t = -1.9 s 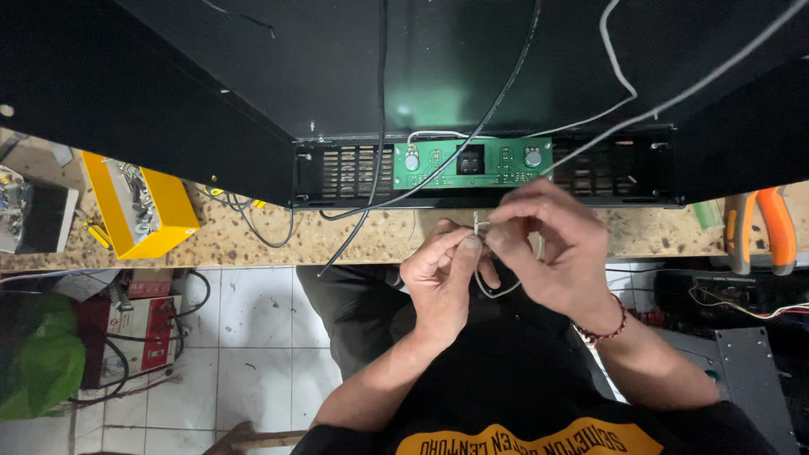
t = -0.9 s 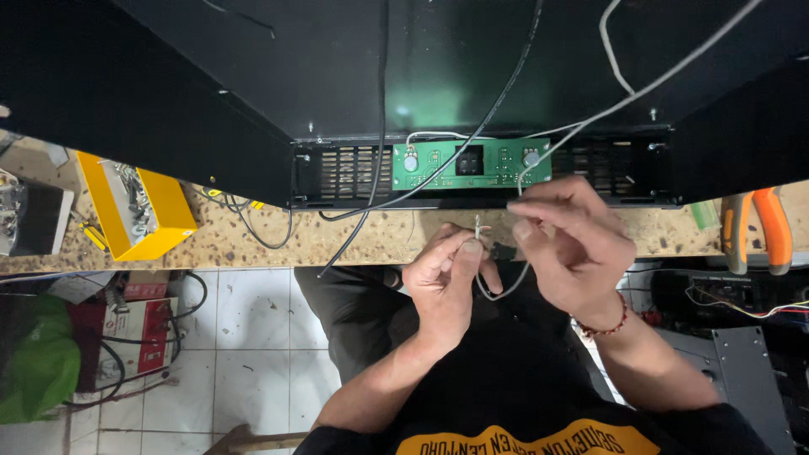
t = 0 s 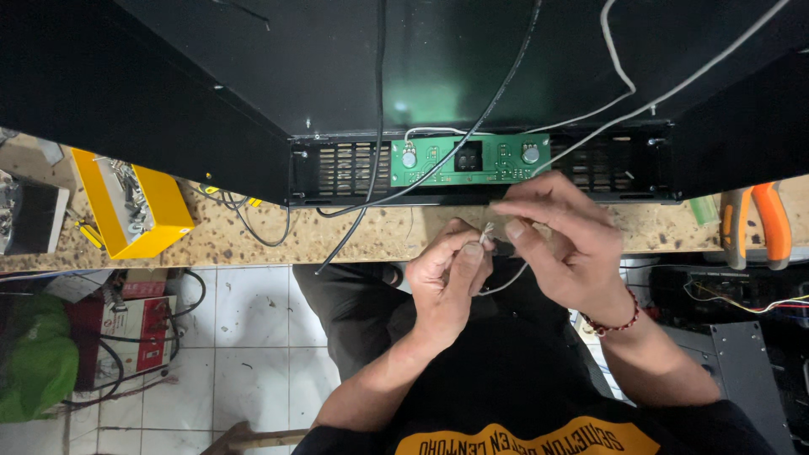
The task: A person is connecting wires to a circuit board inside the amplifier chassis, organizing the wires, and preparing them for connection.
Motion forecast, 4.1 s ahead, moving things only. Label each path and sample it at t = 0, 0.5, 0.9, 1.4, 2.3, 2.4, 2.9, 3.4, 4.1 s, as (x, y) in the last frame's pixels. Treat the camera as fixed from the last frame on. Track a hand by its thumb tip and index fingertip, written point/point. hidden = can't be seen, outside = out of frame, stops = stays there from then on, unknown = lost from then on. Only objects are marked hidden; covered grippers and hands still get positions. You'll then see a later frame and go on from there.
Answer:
left hand: (475, 241)/(493, 245) (479, 242)/(484, 242) (478, 244)/(483, 242) (481, 246)/(486, 242) (485, 255)/(496, 250) (481, 256)/(493, 251) (485, 251)/(492, 243) (485, 256)/(490, 247) (476, 250)/(484, 246)
right hand: (511, 216)/(496, 209) (503, 221)/(497, 225) (511, 222)/(505, 219) (496, 231)/(489, 233) (499, 234)/(497, 236) (499, 230)/(499, 234) (500, 236)/(497, 235) (503, 239)/(496, 237) (509, 251)/(486, 241)

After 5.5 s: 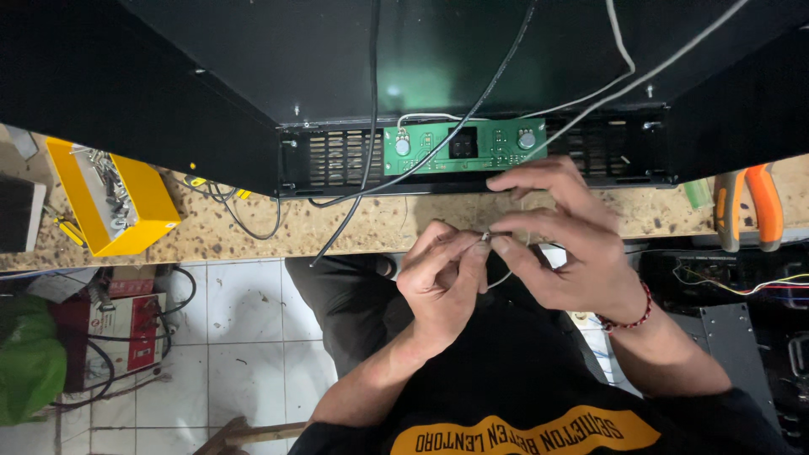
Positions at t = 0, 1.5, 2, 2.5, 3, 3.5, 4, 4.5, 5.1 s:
thin gray cable: (485, 238) (492, 242) (482, 236) (485, 238) (489, 241) (489, 243) (492, 243) (477, 253) (474, 247)
left hand: (482, 242)/(483, 235) (486, 245)/(490, 239) (480, 242)/(481, 236) (480, 243)/(486, 242) (482, 245)/(487, 241) (483, 246)/(487, 243) (489, 247)/(492, 244) (471, 256)/(477, 247) (469, 250)/(474, 245)
right hand: (497, 237)/(492, 228) (501, 241)/(497, 230) (502, 256)/(503, 247) (509, 243)/(502, 235) (509, 234)/(504, 232) (508, 246)/(505, 242) (511, 226)/(500, 222) (487, 255)/(479, 239) (482, 239)/(479, 234)

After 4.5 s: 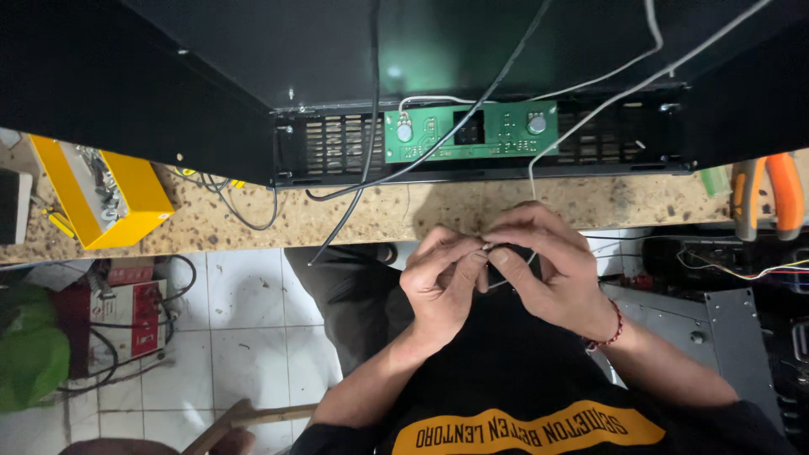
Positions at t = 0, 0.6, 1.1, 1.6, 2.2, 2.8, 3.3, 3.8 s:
thin gray cable: (485, 246) (481, 241) (478, 219) (476, 239) (477, 242) (473, 240) (453, 241) (446, 243)
left hand: (479, 250)/(485, 240) (476, 243)/(481, 237) (474, 229)/(477, 220) (470, 246)/(472, 235) (474, 248)/(480, 234) (466, 248)/(461, 224) (448, 248)/(440, 222) (448, 240)/(444, 218)
right hand: (496, 249)/(487, 233) (490, 232)/(487, 227) (501, 210)/(496, 200) (490, 231)/(483, 225) (494, 235)/(480, 229) (482, 237)/(474, 216) (466, 230)/(449, 230) (453, 234)/(448, 239)

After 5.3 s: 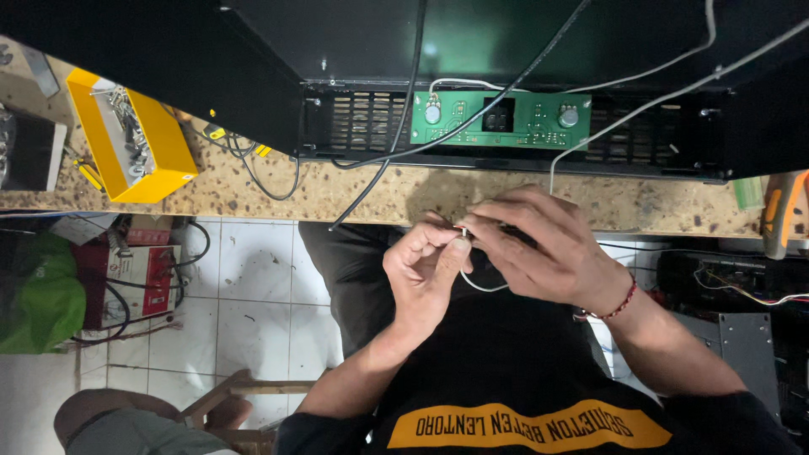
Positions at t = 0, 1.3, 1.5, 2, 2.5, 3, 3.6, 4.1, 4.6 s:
thin gray cable: (464, 233) (467, 229) (467, 230) (468, 232) (476, 235) (488, 232) (417, 232) (416, 229) (421, 222)
left hand: (464, 241)/(464, 243) (465, 238)/(467, 233) (462, 238)/(466, 234) (466, 240)/(468, 240) (469, 245)/(472, 234) (484, 240)/(486, 238) (405, 236)/(411, 256) (406, 233)/(410, 252) (415, 229)/(421, 230)
right hand: (478, 232)/(465, 223) (493, 220)/(473, 222) (487, 221)/(474, 229) (478, 217)/(465, 222) (486, 216)/(474, 225) (489, 218)/(487, 219) (433, 213)/(412, 201) (426, 213)/(416, 203) (458, 203)/(440, 197)

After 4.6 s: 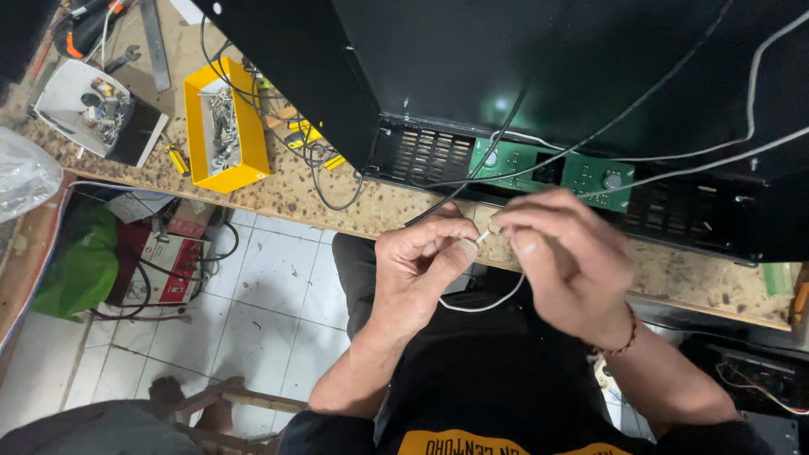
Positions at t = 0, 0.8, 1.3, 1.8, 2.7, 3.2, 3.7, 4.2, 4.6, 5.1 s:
thin gray cable: (483, 236) (509, 248) (524, 293) (528, 295) (527, 293) (530, 278) (519, 261) (520, 266) (513, 262) (502, 257)
left hand: (475, 242)/(480, 244) (504, 245)/(512, 233) (524, 282)/(528, 288) (528, 276)/(535, 294) (528, 274)/(532, 291) (532, 266)/(531, 276) (524, 249)/(523, 261) (523, 253)/(522, 261) (511, 247)/(511, 249) (502, 242)/(503, 249)
right hand: (519, 225)/(504, 218) (520, 246)/(514, 241) (529, 292)/(529, 296) (537, 291)/(530, 299) (533, 286)/(526, 299) (535, 278)/(526, 279) (559, 259)/(545, 244) (534, 260)/(529, 281) (535, 251)/(525, 255) (552, 247)/(543, 262)

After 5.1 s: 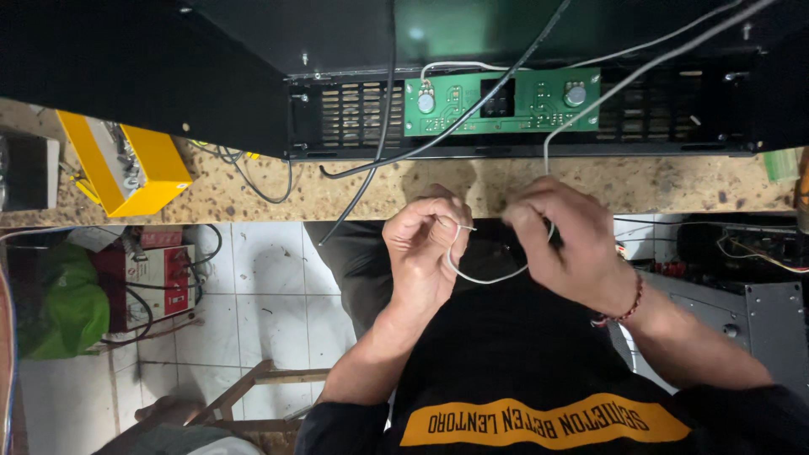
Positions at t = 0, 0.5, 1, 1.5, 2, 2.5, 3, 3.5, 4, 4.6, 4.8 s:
thin gray cable: (458, 231) (460, 234) (463, 229) (471, 221) (477, 223) (483, 217) (487, 215) (502, 215) (502, 205) (492, 196) (497, 199)
left hand: (453, 214)/(457, 222) (458, 216)/(461, 225) (459, 213)/(463, 220) (468, 207)/(470, 218) (475, 206)/(476, 217) (481, 198)/(481, 211) (492, 197)/(493, 219) (509, 197)/(507, 220) (504, 191)/(504, 218) (488, 181)/(493, 199) (496, 180)/(497, 207)
right hand: (513, 205)/(507, 223) (470, 221)/(463, 225) (490, 222)/(479, 210) (487, 217)/(493, 235) (491, 216)/(487, 219) (494, 210)/(484, 208) (508, 212)/(508, 226) (514, 217)/(519, 226) (514, 199)/(504, 195) (512, 195)/(505, 177) (506, 191)/(501, 189)

